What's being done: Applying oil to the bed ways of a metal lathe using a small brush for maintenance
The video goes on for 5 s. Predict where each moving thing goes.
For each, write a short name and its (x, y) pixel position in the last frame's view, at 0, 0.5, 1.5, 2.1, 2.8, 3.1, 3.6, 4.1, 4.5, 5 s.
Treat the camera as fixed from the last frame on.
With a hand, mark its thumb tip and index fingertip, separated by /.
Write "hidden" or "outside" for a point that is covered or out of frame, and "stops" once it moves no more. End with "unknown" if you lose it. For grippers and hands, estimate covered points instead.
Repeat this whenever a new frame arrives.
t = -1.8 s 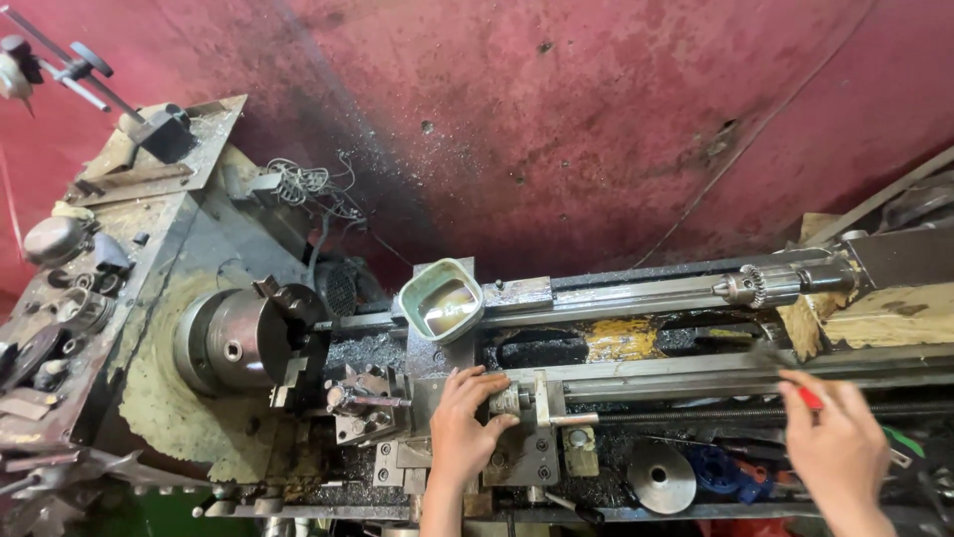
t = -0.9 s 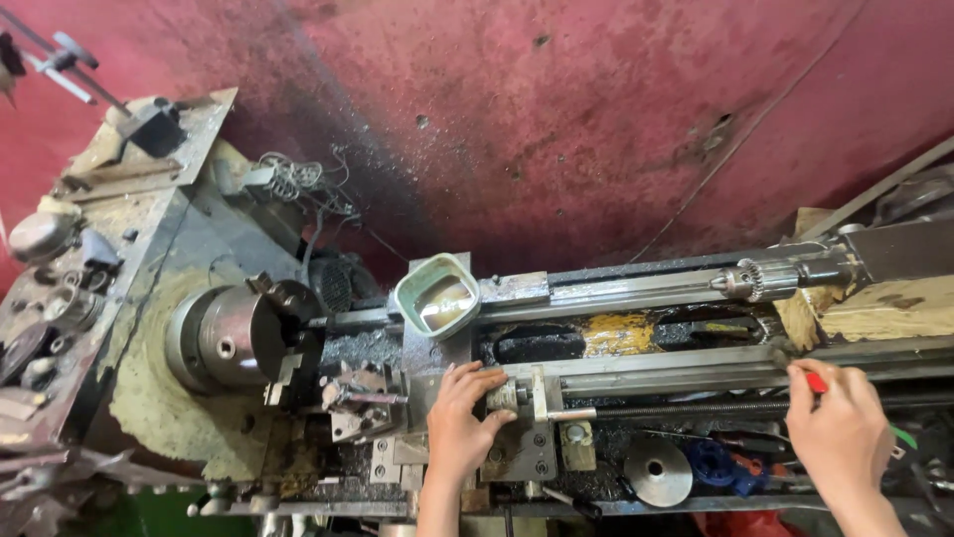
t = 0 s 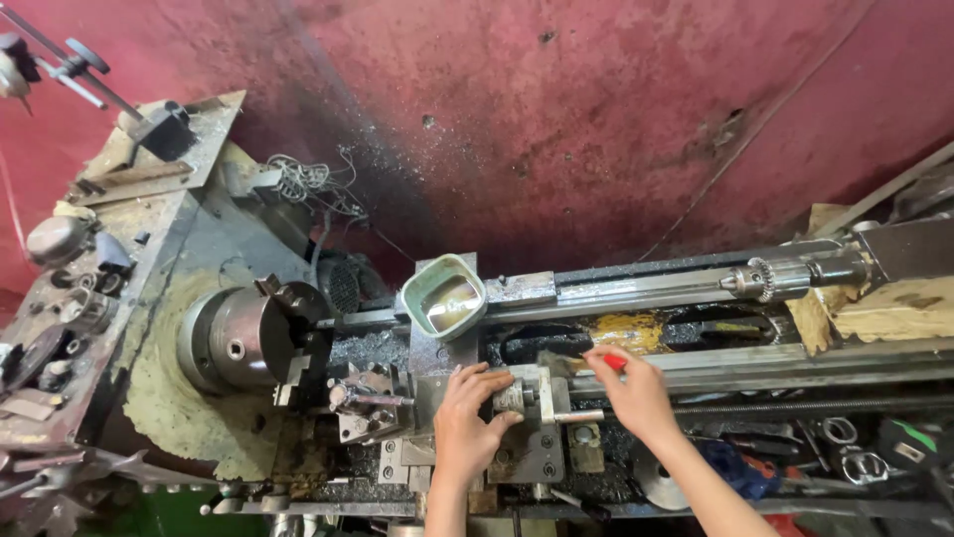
small red-handled brush: (583, 362) (509, 277) (476, 265) (546, 339) (627, 348) (608, 356) (573, 356) (618, 357) (671, 359) (689, 363)
right hand: (593, 358)/(587, 354) (519, 288)/(509, 276) (485, 263)/(477, 263) (555, 323)/(553, 333) (633, 343)/(629, 340) (612, 354)/(608, 352) (578, 350)/(573, 350) (617, 354)/(616, 348) (671, 350)/(670, 352) (694, 361)/(694, 358)

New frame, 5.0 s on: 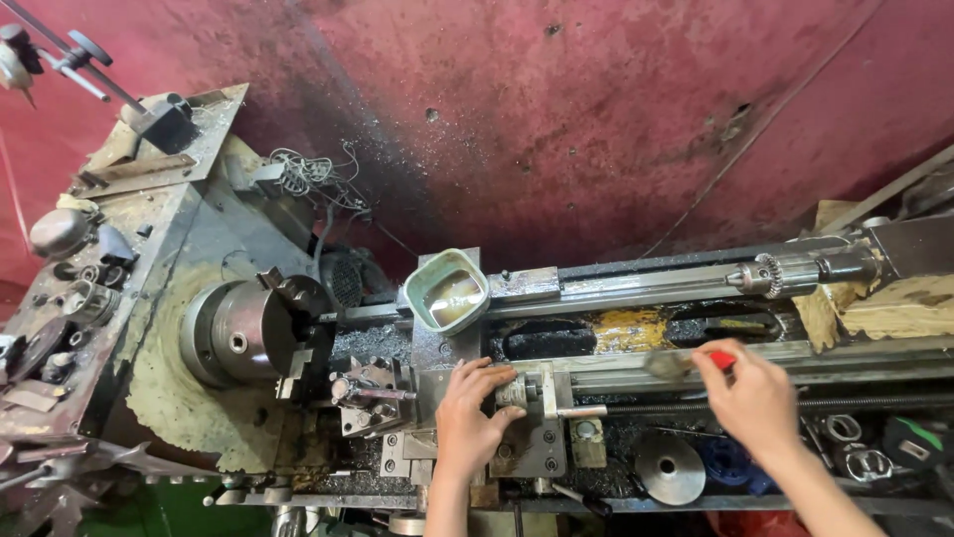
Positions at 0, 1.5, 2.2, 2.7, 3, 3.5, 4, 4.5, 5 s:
small red-handled brush: (692, 361) (652, 362) (694, 362) (693, 364) (758, 344) (611, 361) (535, 345) (607, 332) (648, 344)
right hand: (697, 359)/(696, 356) (655, 366)/(648, 360) (699, 371)/(692, 361) (698, 366)/(696, 362) (760, 345)/(761, 344) (612, 357)/(614, 354) (534, 335)/(536, 340) (609, 325)/(612, 327) (647, 329)/(654, 335)

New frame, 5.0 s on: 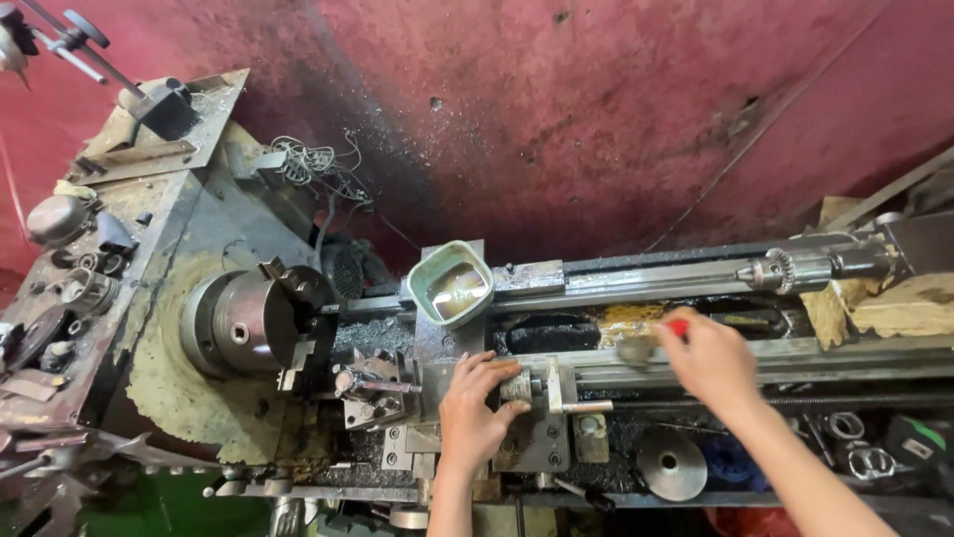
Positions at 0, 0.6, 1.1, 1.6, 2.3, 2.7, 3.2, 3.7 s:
small red-handled brush: (654, 339) (656, 344) (787, 338) (784, 326) (647, 373) (776, 367) (825, 326) (800, 332)
right hand: (654, 323)/(661, 330) (658, 333)/(663, 334) (793, 345)/(796, 338) (786, 330)/(790, 324) (650, 379)/(652, 369) (790, 369)/(793, 366) (822, 332)/(825, 320) (790, 335)/(810, 362)

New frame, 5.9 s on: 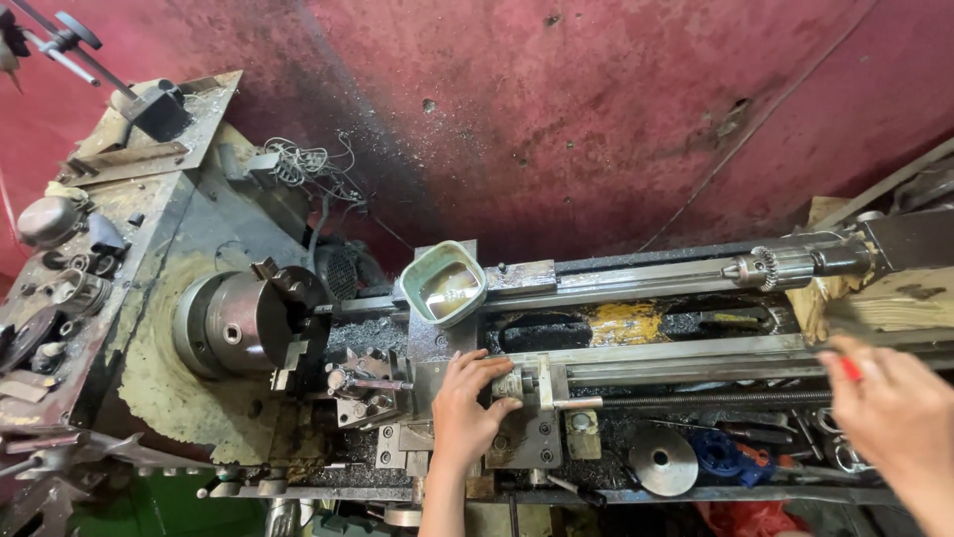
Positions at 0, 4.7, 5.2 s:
small red-handled brush: (835, 351) (895, 319) (878, 332)
right hand: (829, 355)/(836, 343) (901, 352)/(891, 325) (888, 372)/(866, 331)

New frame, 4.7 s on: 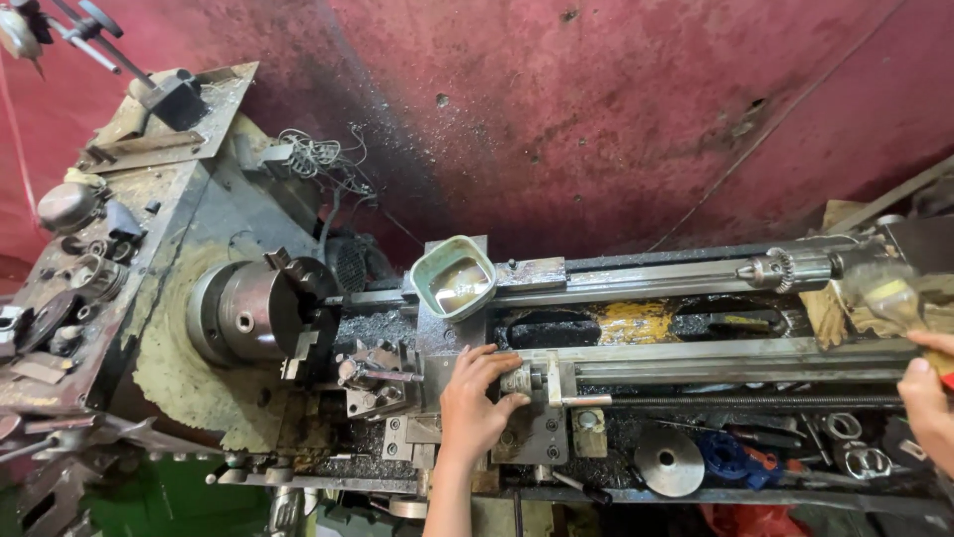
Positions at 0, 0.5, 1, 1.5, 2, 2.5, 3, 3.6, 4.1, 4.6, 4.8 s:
small red-handled brush: (912, 324) (895, 336) (902, 289) (909, 284) (902, 290) (899, 311) (888, 319) (882, 324) (910, 310) stops
right hand: (917, 357)/(908, 330) (904, 377)/(883, 335) (913, 302)/(902, 282) (917, 295)/(904, 278) (936, 326)/(917, 321) (926, 332)/(915, 311) (909, 329)/(900, 314) (900, 325)/(887, 314) (925, 333)/(921, 310) unknown

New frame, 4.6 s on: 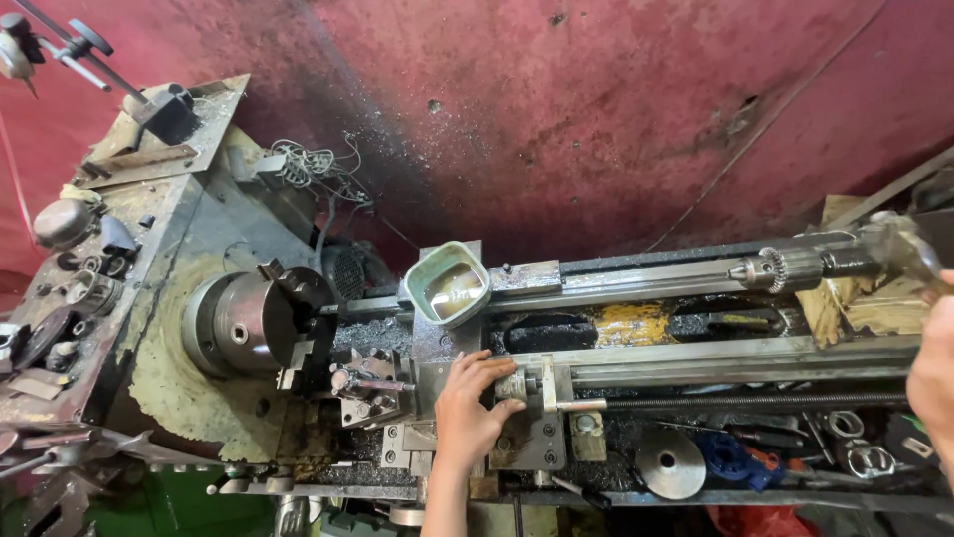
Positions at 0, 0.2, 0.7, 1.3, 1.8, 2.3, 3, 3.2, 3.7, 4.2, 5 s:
small red-handled brush: (903, 304) (901, 303) (930, 275) (918, 294) (882, 338) (901, 309) (660, 370) (621, 362) (585, 349) (648, 337) (646, 349)

